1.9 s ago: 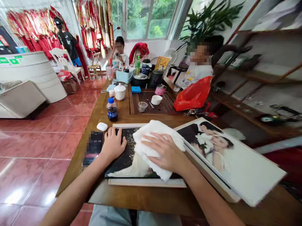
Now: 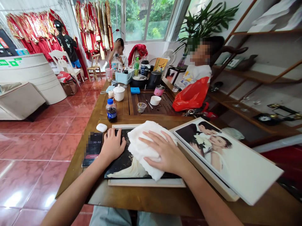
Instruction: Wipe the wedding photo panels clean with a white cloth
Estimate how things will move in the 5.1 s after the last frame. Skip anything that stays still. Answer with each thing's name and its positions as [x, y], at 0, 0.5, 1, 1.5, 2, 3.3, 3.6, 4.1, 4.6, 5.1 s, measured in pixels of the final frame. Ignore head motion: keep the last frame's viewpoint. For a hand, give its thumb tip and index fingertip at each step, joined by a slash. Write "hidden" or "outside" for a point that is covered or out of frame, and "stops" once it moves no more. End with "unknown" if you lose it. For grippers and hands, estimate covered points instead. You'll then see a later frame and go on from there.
white cloth: [151, 148] [147, 149] [147, 148] [147, 150] [152, 148] [152, 149] [159, 145] [155, 147] [162, 144] [174, 140]
left hand: [123, 138]/[121, 129] [123, 138]/[121, 129] [122, 138]/[121, 129] [123, 138]/[121, 129] [123, 138]/[121, 129] [122, 138]/[120, 128] [123, 137]/[121, 128] [123, 137]/[121, 128] [122, 137]/[120, 129] [117, 134]/[116, 126]
right hand: [147, 156]/[138, 140] [141, 156]/[133, 142] [139, 158]/[131, 144] [140, 159]/[132, 145] [143, 156]/[135, 142] [142, 160]/[135, 144] [147, 151]/[141, 138] [146, 156]/[139, 142] [162, 139]/[162, 124] [181, 127]/[181, 118]

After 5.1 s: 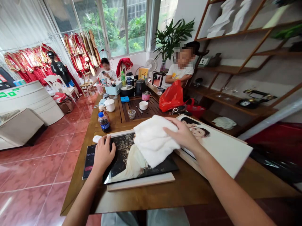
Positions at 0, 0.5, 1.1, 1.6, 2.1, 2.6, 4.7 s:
white cloth: [157, 139] [198, 137] [193, 135] stops
dark wedding photo panel with white back: [138, 156] [136, 155] [136, 154] [136, 134] [145, 155] [139, 155] [137, 158]
left hand: [112, 143]/[111, 136] [103, 155]/[103, 153] [108, 156]/[106, 158] [100, 142]/[100, 139] [92, 161]/[101, 156] [102, 161]/[106, 161] [123, 147]/[125, 141]
right hand: [164, 127]/[163, 119] [203, 131]/[207, 123] [159, 146]/[160, 146] [171, 134]/[172, 130] [182, 149]/[173, 146] [171, 150]/[168, 156] unknown

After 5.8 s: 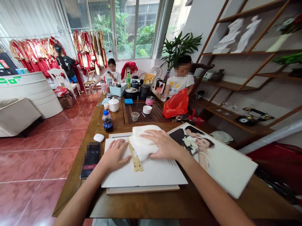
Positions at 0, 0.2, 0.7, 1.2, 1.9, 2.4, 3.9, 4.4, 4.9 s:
white cloth: [148, 141] [147, 141] [153, 154] [155, 157] [153, 146] [159, 158] [166, 167] [158, 149] [160, 153]
right hand: [150, 154]/[140, 137] [150, 154]/[140, 140] [160, 167]/[151, 159] [161, 173]/[146, 157] [152, 161]/[140, 144] [159, 175]/[144, 154] [165, 182]/[149, 161] [151, 162]/[143, 145] [154, 165]/[144, 147]

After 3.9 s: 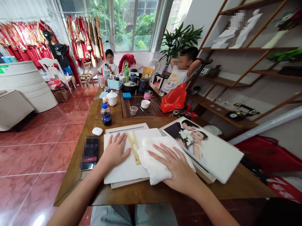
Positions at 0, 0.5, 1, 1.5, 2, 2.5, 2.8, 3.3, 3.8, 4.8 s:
white cloth: [164, 158] [156, 142] [158, 145] [164, 157] [155, 141] [158, 147] [156, 145] [154, 143] [147, 147] [151, 152]
right hand: [162, 172]/[148, 153] [149, 154]/[141, 138] [152, 157]/[143, 140] [159, 170]/[148, 150] [148, 153]/[141, 137] [152, 159]/[142, 141] [150, 157]/[142, 140] [153, 154]/[141, 138] [146, 162]/[133, 145] [148, 166]/[135, 148]

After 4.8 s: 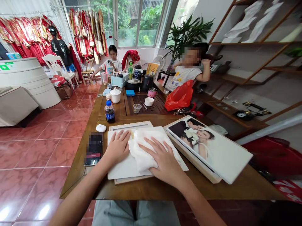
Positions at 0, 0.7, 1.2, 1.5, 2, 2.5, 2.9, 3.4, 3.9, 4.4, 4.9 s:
white cloth: [154, 149] [151, 142] [152, 143] [151, 141] [153, 144] [159, 151] [160, 143] [168, 155] [158, 136] [166, 153] [158, 138]
right hand: [152, 163]/[138, 146] [147, 155]/[136, 138] [150, 157]/[139, 140] [147, 154]/[138, 137] [149, 157]/[139, 140] [156, 164]/[143, 145] [156, 154]/[145, 138] [163, 166]/[151, 148] [151, 146]/[144, 132] [163, 166]/[149, 147] [151, 149]/[144, 134]

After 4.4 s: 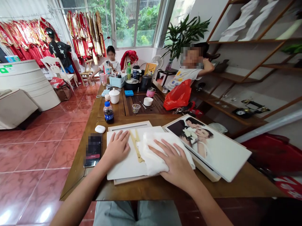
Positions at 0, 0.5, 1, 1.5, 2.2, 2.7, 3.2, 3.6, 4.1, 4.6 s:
white cloth: [166, 153] [158, 137] [164, 149] [160, 143] [159, 138] [171, 154] [146, 136] [153, 150] [147, 138] [157, 155]
right hand: [162, 165]/[148, 147] [150, 149]/[143, 134] [159, 162]/[147, 144] [155, 155]/[145, 139] [152, 149]/[144, 134] [167, 166]/[153, 148] [143, 146]/[134, 132] [153, 167]/[138, 148] [143, 149]/[134, 134] [156, 169]/[140, 150]

